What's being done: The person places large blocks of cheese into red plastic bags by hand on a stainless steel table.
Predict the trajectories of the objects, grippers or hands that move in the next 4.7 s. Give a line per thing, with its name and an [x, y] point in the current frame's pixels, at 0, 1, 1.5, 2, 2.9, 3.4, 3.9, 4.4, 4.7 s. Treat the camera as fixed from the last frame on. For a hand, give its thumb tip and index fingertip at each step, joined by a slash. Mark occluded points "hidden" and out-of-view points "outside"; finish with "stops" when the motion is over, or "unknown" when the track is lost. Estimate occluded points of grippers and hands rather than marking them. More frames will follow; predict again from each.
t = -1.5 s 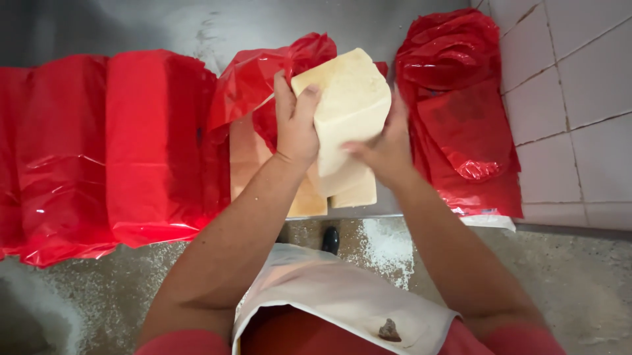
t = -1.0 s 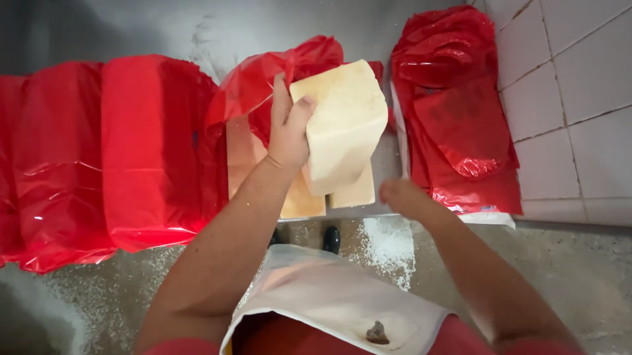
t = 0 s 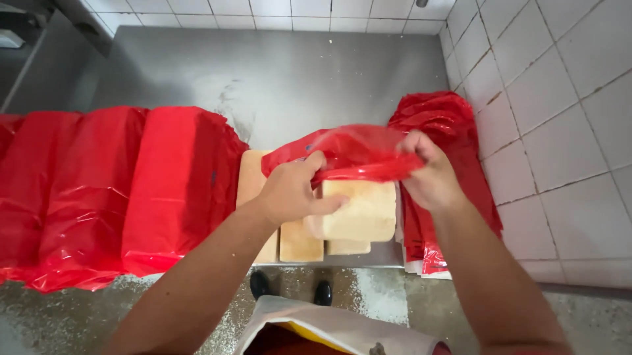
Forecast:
red plastic bag: [363, 153] [387, 170] [369, 221] [327, 196] [142, 194] [127, 188] stops
red plastic bag with label: [291, 156] [291, 156] [291, 156] [306, 162] [318, 167] [372, 120] [347, 196] [366, 214] [334, 226]
left hand: [342, 210]/[323, 181] [311, 237]/[304, 229] [309, 207]/[323, 199] [298, 266]/[291, 204] [140, 196]/[91, 169] [275, 219]/[259, 202] [306, 206]/[298, 205] [316, 223]/[311, 204] [292, 228]/[300, 226]
right hand: [391, 163]/[403, 157] [378, 234]/[379, 236] [355, 284]/[351, 262] [332, 266]/[318, 238] [324, 215]/[320, 190] [406, 171]/[411, 190] [434, 202]/[439, 197] [389, 209]/[406, 213] [373, 215]/[370, 207]

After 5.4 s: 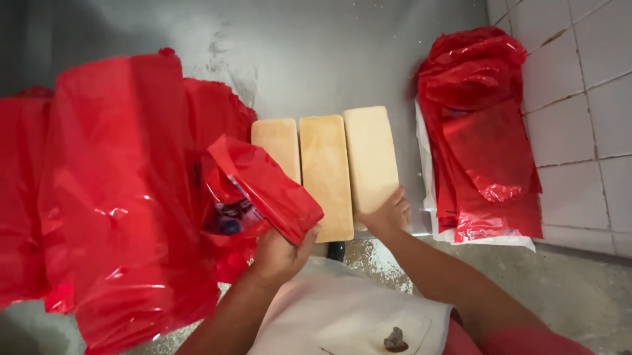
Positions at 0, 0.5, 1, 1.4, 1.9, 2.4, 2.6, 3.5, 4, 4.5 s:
cream cheese block: [371, 163] [397, 194] [417, 210] [414, 181] [306, 147] [286, 183] [281, 193] [301, 220] [306, 220] [304, 214]
red plastic bag with label: [255, 192] [329, 177] [347, 168] [334, 148] [222, 109] [219, 155] [215, 161] [256, 148] [263, 145] [264, 142]
left hand: [313, 237]/[307, 231] [386, 224]/[363, 232] [413, 177]/[412, 193] [398, 161]/[403, 166] [274, 109]/[253, 94] [225, 187]/[213, 171] [218, 198]/[202, 180] [257, 225]/[237, 174] [266, 222]/[248, 172] [267, 214]/[249, 165]
right hand: [353, 216]/[403, 190] [404, 226]/[389, 219] [392, 256]/[464, 211] [404, 211]/[445, 143] [361, 158]/[361, 115] [390, 260]/[392, 261] [391, 258]/[395, 262] [334, 199]/[317, 176] [347, 186]/[321, 175] [372, 229]/[373, 219]

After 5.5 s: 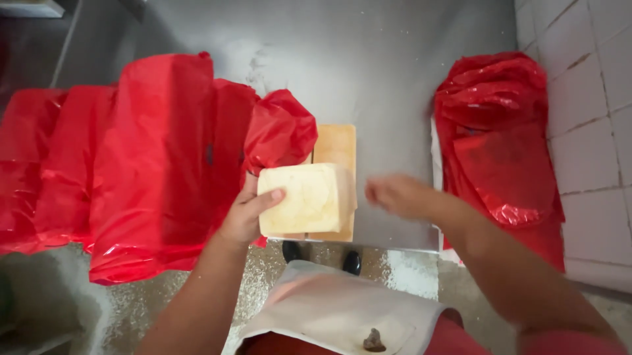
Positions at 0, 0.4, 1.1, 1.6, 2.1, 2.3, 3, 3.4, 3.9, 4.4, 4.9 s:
cream cheese block: [304, 199] [335, 206] [329, 186] [333, 204] hidden hidden hidden hidden hidden hidden hidden
red plastic bag with label: [280, 130] [321, 137] [328, 105] [329, 111] [348, 157] [348, 156] [299, 97] [46, 200] [116, 149] [102, 112] [102, 112]
red plastic bag: hidden hidden hidden hidden hidden hidden hidden hidden hidden [499, 172] [514, 171]
left hand: [287, 194]/[276, 152] [331, 208]/[335, 145] [301, 185]/[289, 167] [309, 207]/[300, 188] [323, 205]/[300, 154] [336, 205]/[331, 166] [129, 265]/[75, 141] outside [83, 143]/[74, 130] [162, 200]/[122, 154] [226, 238]/[201, 194]
right hand: [377, 198]/[379, 207] [363, 152]/[359, 97] [363, 177]/[374, 155] [371, 193]/[370, 196] [364, 202]/[365, 171] [350, 201]/[349, 170] [345, 192]/[330, 178] [7, 228]/[36, 182] [280, 212]/[280, 214] [490, 202]/[517, 179] [574, 134]/[567, 141]

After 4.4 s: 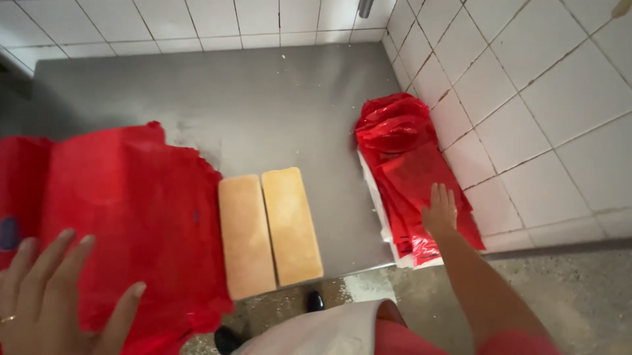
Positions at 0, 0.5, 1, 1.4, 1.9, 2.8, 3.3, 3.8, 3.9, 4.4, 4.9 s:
yellow cheese block: [291, 226] [291, 226] [291, 226] [291, 226] [291, 226] [291, 226] [291, 223] [290, 220] [298, 216] [300, 211] [320, 216]
red plastic bag: [420, 182] [431, 179] [461, 108] [426, 104] [390, 204] [354, 232] [295, 229] [111, 326] [106, 322] [107, 342] [159, 289]
left hand: [139, 285]/[85, 244] [222, 305]/[188, 265] [288, 286]/[276, 251] [305, 276]/[287, 237] [294, 248]/[296, 238] [351, 263]/[337, 246] [281, 279]/[286, 262] [271, 312]/[242, 326] [265, 308]/[234, 331] [268, 288]/[251, 292] [307, 251]/[301, 244]
right hand: [420, 207]/[433, 185] [461, 145]/[458, 150] [521, 49]/[513, 50] [458, 62]/[480, 58] [450, 142]/[431, 137] [372, 217]/[369, 196] [365, 227]/[356, 211] [314, 276]/[294, 254] [331, 263]/[306, 246] [303, 266]/[331, 220] [337, 249]/[336, 233]

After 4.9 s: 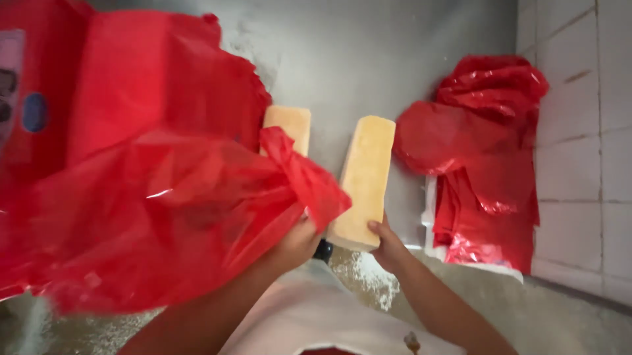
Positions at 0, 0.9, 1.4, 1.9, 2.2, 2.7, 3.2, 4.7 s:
yellow cheese block: [363, 182] [391, 190] [395, 223] [357, 216] [405, 242] [389, 211] [400, 230] hidden
red plastic bag: [183, 217] [329, 113] [369, 97] [311, 119] [361, 144] [393, 153] [417, 173] [403, 194]
left hand: [343, 228]/[338, 217] [380, 147]/[368, 142] [386, 188]/[368, 181] [318, 179]/[316, 176] [394, 230]/[396, 182] [380, 199]/[362, 183] [369, 253]/[371, 197] [385, 250]/[376, 187]
right hand: [370, 223]/[374, 204] [410, 197]/[402, 180] [369, 248]/[375, 226] [396, 238]/[396, 225] [398, 190]/[398, 152] [424, 147]/[442, 144] [431, 241]/[435, 203] [389, 236]/[394, 205]

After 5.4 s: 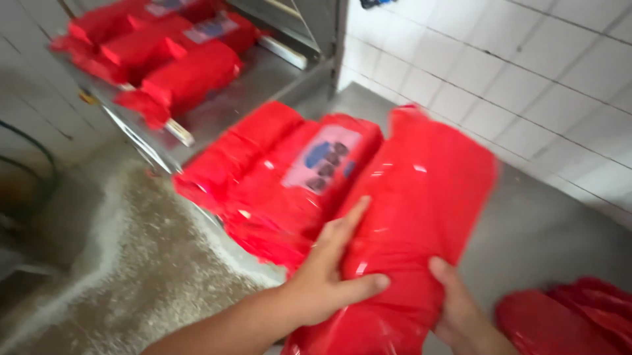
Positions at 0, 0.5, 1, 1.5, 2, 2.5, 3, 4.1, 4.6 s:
red plastic bag: [405, 232] [205, 155] [278, 154] [277, 149] [283, 152] hidden hidden [371, 164] [371, 164]
left hand: [382, 281]/[363, 201] [194, 139]/[219, 130] [284, 145]/[289, 128] [285, 140]/[293, 121] [281, 144]/[279, 120] [316, 193]/[328, 153] [375, 278]/[387, 229] [415, 268]/[450, 302] outside
right hand: [431, 261]/[393, 248] [228, 154]/[228, 158] [379, 229]/[419, 208] [382, 227]/[421, 203] [451, 345]/[470, 338] outside outside outside outside

